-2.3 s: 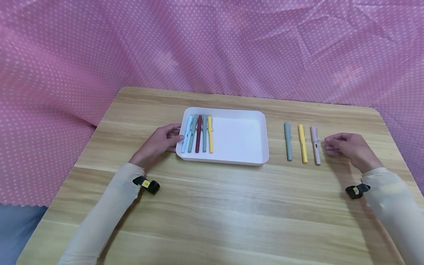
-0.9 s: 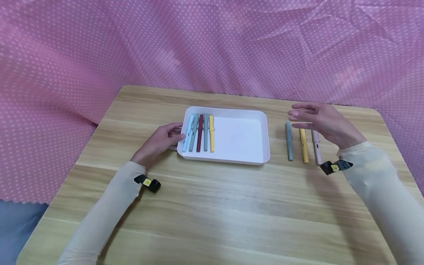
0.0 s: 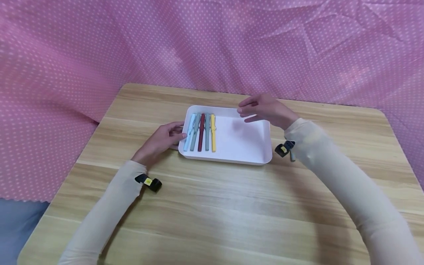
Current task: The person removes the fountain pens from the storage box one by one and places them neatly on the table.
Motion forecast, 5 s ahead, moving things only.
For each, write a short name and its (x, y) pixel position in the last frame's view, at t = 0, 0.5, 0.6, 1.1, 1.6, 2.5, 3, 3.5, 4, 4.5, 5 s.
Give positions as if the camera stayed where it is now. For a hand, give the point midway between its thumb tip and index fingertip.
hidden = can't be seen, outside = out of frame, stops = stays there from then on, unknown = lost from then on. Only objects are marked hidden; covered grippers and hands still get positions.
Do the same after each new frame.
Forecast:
yellow fountain pen: (213, 132) (213, 132) (213, 132) (213, 132) (214, 133) (221, 133) (223, 132) (222, 131) (222, 127) (229, 120) (248, 117)
right hand: (237, 110) (218, 119) (216, 122) (211, 130) (211, 131) (217, 132) (218, 132) (218, 132) (217, 127) (223, 120) (242, 116)

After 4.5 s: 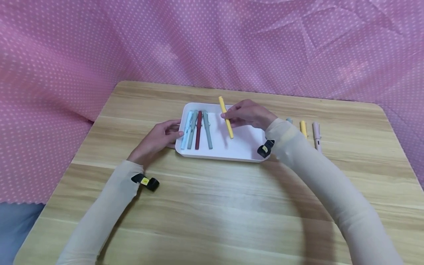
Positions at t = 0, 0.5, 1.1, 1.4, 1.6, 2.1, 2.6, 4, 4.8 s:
yellow fountain pen: (226, 117) (245, 114) (270, 120) (290, 123) (300, 124) (324, 133) (335, 141) (335, 147) (330, 146)
right hand: (220, 118) (239, 113) (264, 118) (283, 120) (293, 122) (317, 130) (327, 138) (327, 145) (339, 142)

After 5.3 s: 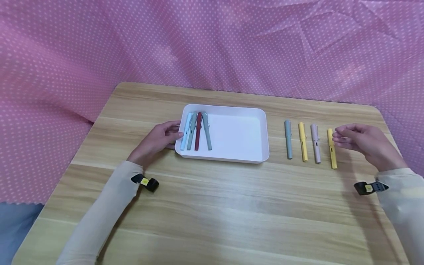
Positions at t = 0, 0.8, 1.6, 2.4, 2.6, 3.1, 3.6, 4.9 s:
grey-green fountain pen: (207, 132) (207, 132) (207, 132) (207, 132) (207, 132) (207, 131) (210, 129) (215, 121)
right hand: (334, 130) (303, 113) (242, 114) (210, 124) (208, 127) (204, 129) (206, 129) (210, 121)

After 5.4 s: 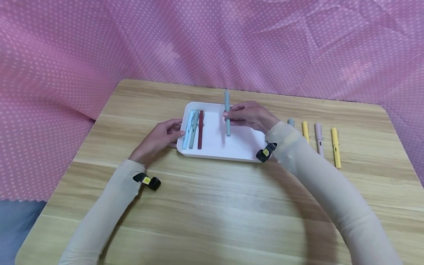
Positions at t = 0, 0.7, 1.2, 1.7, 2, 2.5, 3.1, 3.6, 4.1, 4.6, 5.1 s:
grey-green fountain pen: (227, 113) (252, 110) (273, 118) (292, 141) (293, 159) (296, 177) (298, 187) stops
right hand: (223, 114) (246, 110) (267, 118) (286, 140) (287, 157) (290, 174) (292, 183) (293, 184) (296, 181) (315, 175) (324, 153)

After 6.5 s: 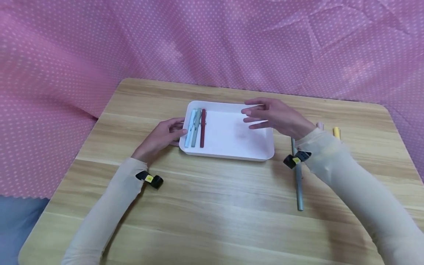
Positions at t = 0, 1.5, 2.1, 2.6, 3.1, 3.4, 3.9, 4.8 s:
dark red fountain pen: (203, 128) (203, 128) (203, 128) (203, 128) (206, 127) (207, 127) (208, 127) (207, 118)
right hand: (244, 108) (202, 124) (200, 124) (200, 123) (202, 123) (203, 124) (205, 123) (202, 117)

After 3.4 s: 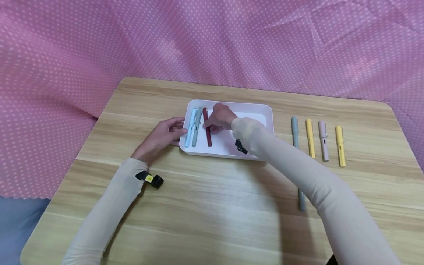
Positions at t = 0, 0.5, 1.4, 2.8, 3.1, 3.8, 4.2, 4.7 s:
dark red fountain pen: (207, 127) (208, 127) (208, 117) (236, 116) (248, 119) (280, 131) (296, 142) (309, 156)
right hand: (204, 123) (205, 123) (203, 117) (231, 113) (243, 116) (276, 128) (292, 137) (305, 152)

